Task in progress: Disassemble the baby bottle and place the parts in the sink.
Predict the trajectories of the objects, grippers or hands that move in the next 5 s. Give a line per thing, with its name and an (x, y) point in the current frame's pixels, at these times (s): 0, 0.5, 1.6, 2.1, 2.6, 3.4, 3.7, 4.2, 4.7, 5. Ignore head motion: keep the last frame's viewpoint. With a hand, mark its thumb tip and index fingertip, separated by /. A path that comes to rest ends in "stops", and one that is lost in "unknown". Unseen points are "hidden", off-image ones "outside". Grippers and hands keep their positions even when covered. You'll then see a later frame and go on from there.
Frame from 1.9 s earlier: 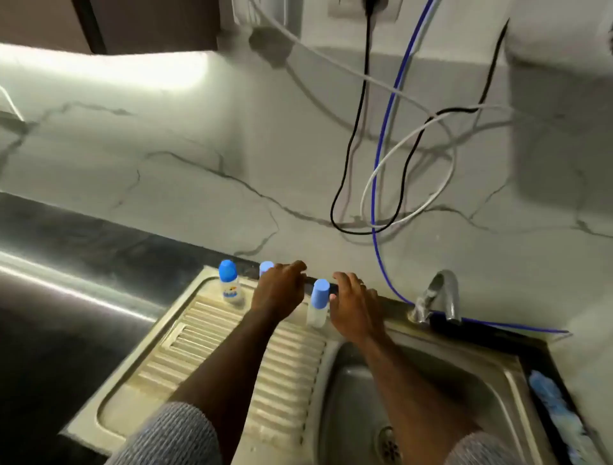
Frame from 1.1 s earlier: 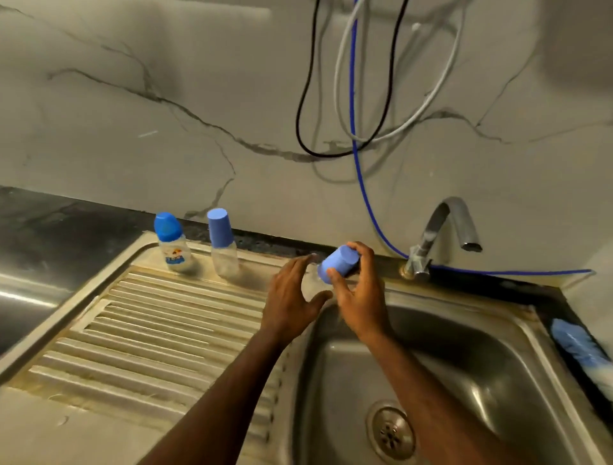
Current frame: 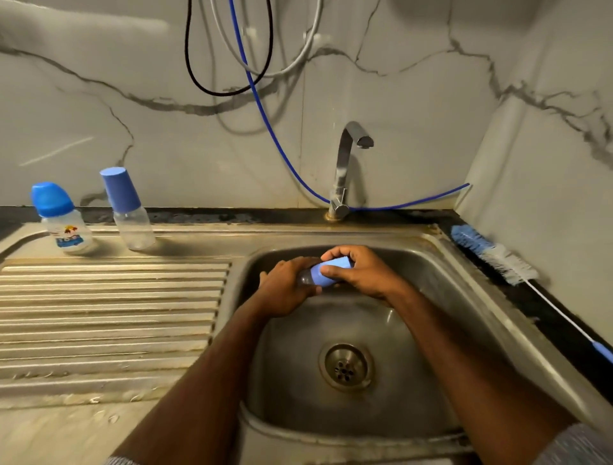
tall periwinkle bottle cap: (331, 270) (367, 266) (395, 313) (396, 320) stops
clear baby bottle body: (303, 277) (303, 280) (319, 280) (321, 274) (318, 287) (313, 279) (316, 298) (299, 294) (288, 303) hidden
periwinkle screw ring: hidden (317, 275) (335, 273) (335, 261) (336, 259) (330, 264) (324, 273) (329, 271) (334, 287) (335, 263)
clear silicone nipple: hidden (332, 270) (345, 264) (348, 256) (348, 250) (339, 256) (330, 262) (333, 260) (340, 276) (348, 261)
left hand: (321, 285)/(317, 257) (321, 287)/(316, 260) (339, 286)/(333, 269) (340, 289)/(330, 258) (329, 279)/(330, 268) (325, 292)/(318, 263) (323, 298)/(320, 276) (304, 310)/(292, 275) (294, 316)/(282, 286) (316, 289)/(300, 257)
right hand: (324, 271)/(322, 261) (356, 279)/(364, 262) (396, 316)/(396, 295) (328, 263)/(335, 259) (337, 268)/(333, 250) (329, 277)/(339, 243) (329, 284)/(327, 253) (328, 290)/(325, 262) (332, 304)/(332, 279) (326, 274)/(334, 258)

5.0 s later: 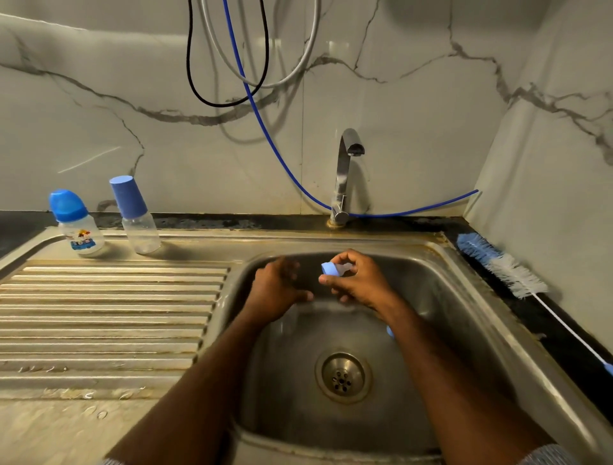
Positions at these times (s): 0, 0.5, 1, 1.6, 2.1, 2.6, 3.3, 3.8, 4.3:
periwinkle screw ring: (330, 270) (329, 269) (334, 277) (336, 274) (335, 274) (334, 276) (374, 320) (364, 327) (366, 328)
clear silicone nipple: (344, 268) (341, 270) (345, 278) hidden hidden (325, 277) (326, 287) (327, 291) (337, 319)
left hand: (311, 296)/(297, 264) (331, 276)/(331, 259) (335, 283)/(337, 270) (339, 286)/(335, 265) (339, 286)/(333, 263) (338, 288)/(333, 277) (330, 295)/(328, 285) (333, 299)/(329, 290) (337, 326)/(336, 313)
right hand: (321, 281)/(331, 265) (340, 275)/(335, 262) (342, 278)/(345, 278) (346, 274)/(348, 268) (346, 284)/(340, 272) (340, 281)/(344, 275) (371, 327)/(377, 304) (360, 328)/(366, 310) (387, 325)/(389, 319)

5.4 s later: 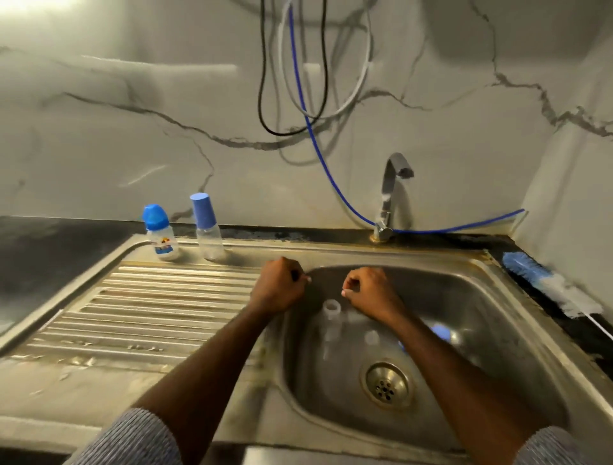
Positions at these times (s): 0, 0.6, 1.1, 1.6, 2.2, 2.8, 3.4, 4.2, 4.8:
tall periwinkle bottle cap: (203, 210) (200, 211) (257, 227) (408, 303) (441, 320) (461, 388) stops
clear baby bottle body: (211, 243) (208, 244) (226, 249) (374, 308) (374, 311) (378, 315) (384, 316) (366, 322) (364, 331)
periwinkle screw ring: hidden hidden hidden hidden (391, 307) (394, 311) (402, 317) (392, 310) (388, 321)
clear silicone nipple: hidden hidden hidden hidden (403, 301) (407, 306) (406, 306) (405, 307) (404, 317)
left hand: (308, 277)/(306, 281) (181, 253)/(177, 255) (232, 268)/(218, 240) (395, 327)/(389, 299) (393, 322)/(387, 302) (397, 327)/(394, 306) (401, 338)/(397, 310) (385, 331)/(381, 313) (383, 340)/(381, 319)
right hand: (344, 294)/(345, 292) (196, 226)/(197, 186) (246, 227)/(262, 209) (397, 302)/(409, 293) (428, 326)/(433, 318) (469, 395)/(456, 373) (407, 308)/(412, 320) (399, 328)/(384, 292) (389, 323)/(387, 311)

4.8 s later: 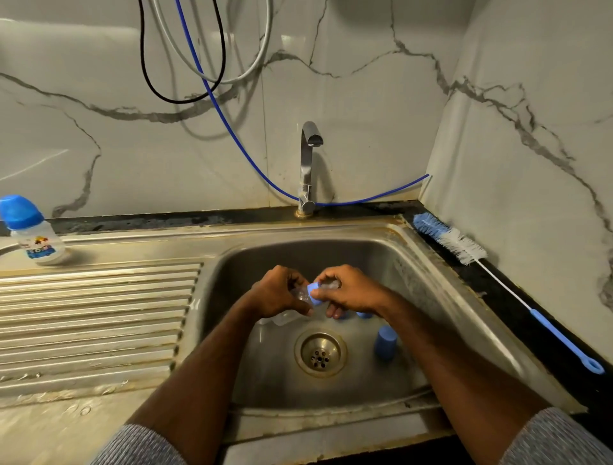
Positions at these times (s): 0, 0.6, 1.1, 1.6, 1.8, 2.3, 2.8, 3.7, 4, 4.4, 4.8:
clear baby bottle body: (290, 307) (267, 319) (254, 350) (252, 341) stops
periwinkle screw ring: (314, 293) (326, 280) (322, 297) (315, 293) (304, 283) (301, 269) (306, 268) (308, 264) (308, 266) (315, 270) (322, 274)
clear silicone nipple: (329, 287) (338, 275) (334, 290) (329, 288) (317, 281) (315, 269) (317, 269) hidden hidden (302, 272) (303, 280)
left hand: (310, 312)/(308, 292) (277, 313)/(272, 291) (256, 345)/(261, 316) (271, 323)/(264, 300) (302, 301)/(299, 273) (307, 285)/(301, 260) (307, 276)/(309, 263) (310, 277)/(307, 256) (310, 281)/(305, 259) (316, 285)/(311, 264) (310, 292)/(305, 275)
right hand: (315, 294)/(312, 284) (328, 296)/(322, 282) (328, 308)/(319, 297) (321, 307)/(315, 285) (307, 291)/(310, 274) (313, 277)/(311, 262) (317, 267)/(316, 264) (317, 265)/(316, 260) (318, 269)/(313, 264) (321, 272)/(321, 271) (324, 274)/(335, 267)

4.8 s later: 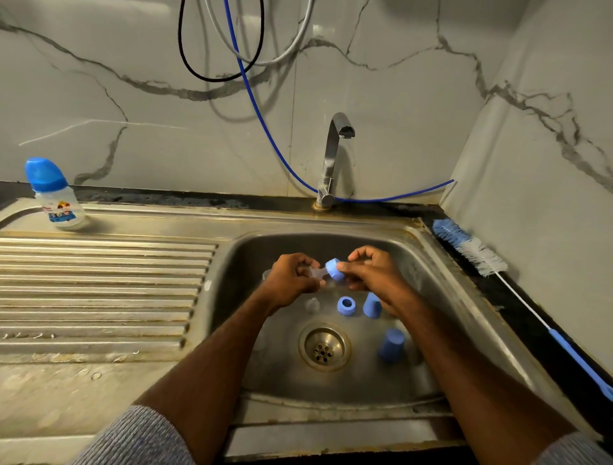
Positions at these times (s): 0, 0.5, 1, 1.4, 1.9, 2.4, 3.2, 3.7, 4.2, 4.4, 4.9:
periwinkle screw ring: (335, 269) (356, 337) (359, 345) stops
clear silicone nipple: (316, 273) (315, 285) (308, 299) (305, 325) hidden hidden hidden hidden hidden hidden (297, 343)
bright blue domed cap: (44, 174) (44, 174) (44, 174) (44, 174) (44, 174) (44, 174) (44, 174) (31, 177) (117, 204) (202, 223) (355, 273)
cartoon-printed baby bottle body: (61, 209) (61, 209) (61, 209) (61, 209) (61, 209) (61, 209) (61, 209) (63, 210) (89, 221) (172, 231) (324, 277)
left hand: (322, 286)/(318, 269) (316, 292)/(317, 283) (314, 310)/(314, 300) (301, 326)/(306, 316) (296, 333)/(305, 322) (305, 332)/(311, 315) (82, 232)/(66, 237) outside (64, 240)/(42, 215) (169, 243)/(157, 212) (339, 289)/(340, 258)
right hand: (339, 269)/(350, 264) (359, 341)/(352, 317) (355, 324)/(355, 310) (353, 311)/(348, 309) (354, 307)/(346, 303) (353, 304)/(344, 302) (133, 234)/(116, 209) (34, 192)/(6, 142) (101, 214)/(106, 193) (186, 232)/(184, 212) (341, 271)/(343, 262)

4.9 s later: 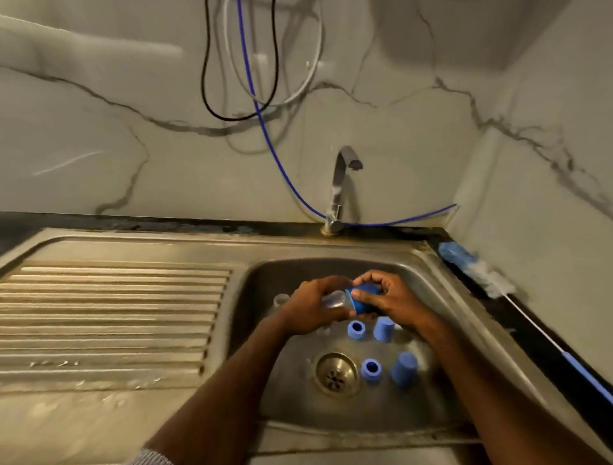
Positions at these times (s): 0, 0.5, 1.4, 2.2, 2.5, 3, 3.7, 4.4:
bright blue domed cap: (366, 297) (370, 290) (396, 407) (415, 407) stops
cartoon-printed baby bottle body: (334, 301) (313, 312) (316, 311) (322, 314) (328, 311) (333, 311) (319, 322) (317, 318)
sky-blue ring with clear nipple: hidden (340, 305) (340, 308) (346, 309) (352, 313) (357, 312) (343, 313) (341, 309)
left hand: (351, 313)/(351, 282) (333, 312)/(332, 283) (335, 323)/(333, 300) (343, 323)/(341, 297) (348, 325)/(346, 298) (351, 331)/(347, 299) (338, 317)/(332, 318) (330, 329)/(330, 307)
right hand: (352, 295)/(353, 286) (362, 308)/(361, 285) (380, 398)/(381, 383) (363, 304)/(371, 312) (356, 293)/(355, 303) (351, 303)/(353, 304) (349, 328)/(336, 302) (345, 321)/(341, 301)

